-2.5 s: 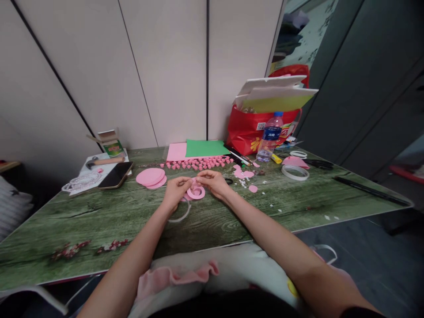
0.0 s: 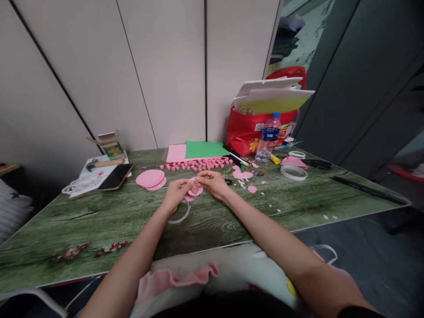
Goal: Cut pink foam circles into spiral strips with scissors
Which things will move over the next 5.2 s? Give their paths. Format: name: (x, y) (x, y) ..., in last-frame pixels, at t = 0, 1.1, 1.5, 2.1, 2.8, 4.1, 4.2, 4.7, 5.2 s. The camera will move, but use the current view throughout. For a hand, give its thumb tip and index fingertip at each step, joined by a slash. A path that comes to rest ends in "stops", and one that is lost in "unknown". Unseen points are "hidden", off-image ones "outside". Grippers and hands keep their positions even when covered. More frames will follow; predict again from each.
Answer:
pink foam spiral strip: (195, 186) (195, 187) (195, 188) (194, 186) (193, 186) (194, 185) (192, 183) (191, 181) (193, 177)
left hand: (195, 182)/(197, 187) (197, 183)/(197, 185) (195, 182)/(194, 185) (193, 181)/(192, 183) (193, 181)/(192, 184) (193, 182)/(192, 183) (190, 178)/(189, 179) (188, 177)/(186, 177) (193, 182)/(188, 176)
right hand: (198, 179)/(198, 176) (197, 181)/(197, 177) (197, 181)/(196, 178) (197, 181)/(196, 176) (197, 181)/(196, 177) (193, 190)/(193, 178) (192, 188)/(193, 174) (193, 187)/(192, 180) (198, 178)/(199, 173)

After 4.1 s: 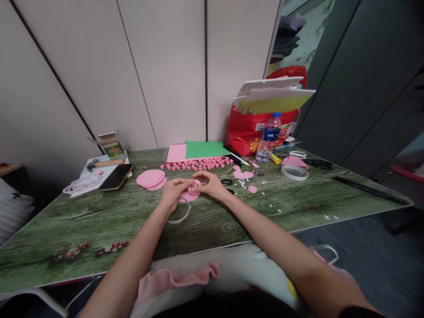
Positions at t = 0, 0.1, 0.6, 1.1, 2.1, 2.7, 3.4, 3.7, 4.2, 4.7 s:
right hand: (193, 191)/(193, 178) (193, 188)/(193, 174) (193, 187)/(192, 180) (198, 178)/(200, 173) (196, 178)/(194, 178) (194, 181)/(196, 181) (196, 180)/(195, 175) (196, 181)/(196, 174) (196, 182)/(196, 175) (193, 185)/(193, 178)

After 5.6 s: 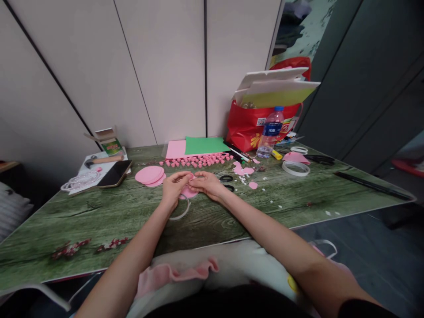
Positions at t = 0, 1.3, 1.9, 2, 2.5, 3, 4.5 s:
pink foam spiral strip: (191, 178) (191, 178) (189, 163) (190, 164) (190, 169) stops
left hand: (193, 177)/(191, 174) (192, 177)/(191, 175) (190, 164)/(190, 162) (190, 164)/(190, 162) (191, 169)/(191, 168) (190, 167)/(190, 168) (189, 171)/(191, 168)
right hand: (191, 183)/(194, 176) (193, 179)/(194, 176) (190, 163)/(196, 161) (190, 162)/(196, 161) (192, 169)/(197, 166) (192, 168)/(197, 166) (190, 169)/(194, 169)

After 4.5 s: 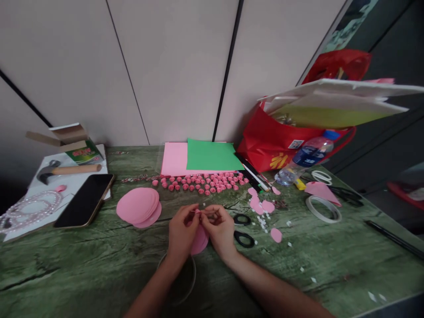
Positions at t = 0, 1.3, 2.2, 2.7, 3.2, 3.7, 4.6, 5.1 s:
pink foam spiral strip: (198, 212) (187, 214) (199, 216) (201, 200) (190, 198) (193, 200) (207, 227) (199, 219)
thin white tape roll: (176, 276) (176, 276) (191, 271) (204, 247) (194, 244) (194, 245) (193, 286) (187, 273)
small black-handled scissors: (241, 230) (241, 230) (241, 230) (241, 230) (235, 225) (242, 249) outside (259, 262)
left hand: (200, 213)/(201, 207) (190, 214)/(193, 206) (203, 216)/(203, 210) (205, 200)/(203, 194) (192, 198)/(188, 193) (196, 200)/(195, 194) (211, 228)/(212, 219) (204, 222)/(207, 214)
right hand: (201, 214)/(207, 211) (199, 238)/(198, 227) (204, 281)/(196, 268) (234, 255)/(222, 242) (247, 231)/(232, 221) (238, 259)/(224, 231) outside/(228, 299) (252, 248)/(240, 232)

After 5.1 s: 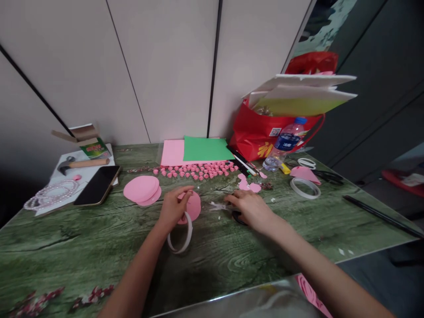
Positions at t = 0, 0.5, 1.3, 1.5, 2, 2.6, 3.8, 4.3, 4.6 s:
pink foam spiral strip: (190, 193) (189, 191) (197, 198) (197, 198) (201, 202) stops
small black-handled scissors: (229, 209) (227, 196) stops
left hand: (193, 194)/(197, 190) (191, 192)/(195, 187) (194, 198)/(200, 195) (195, 199)/(200, 196) (200, 202)/(206, 200) (200, 199)/(203, 197) stops
right hand: (234, 216)/(225, 204) (218, 202)/(213, 203) (209, 204)/(209, 206) (206, 203)/(206, 206) (205, 203)/(205, 206) (202, 200)/(206, 204) (203, 201)/(200, 203) stops

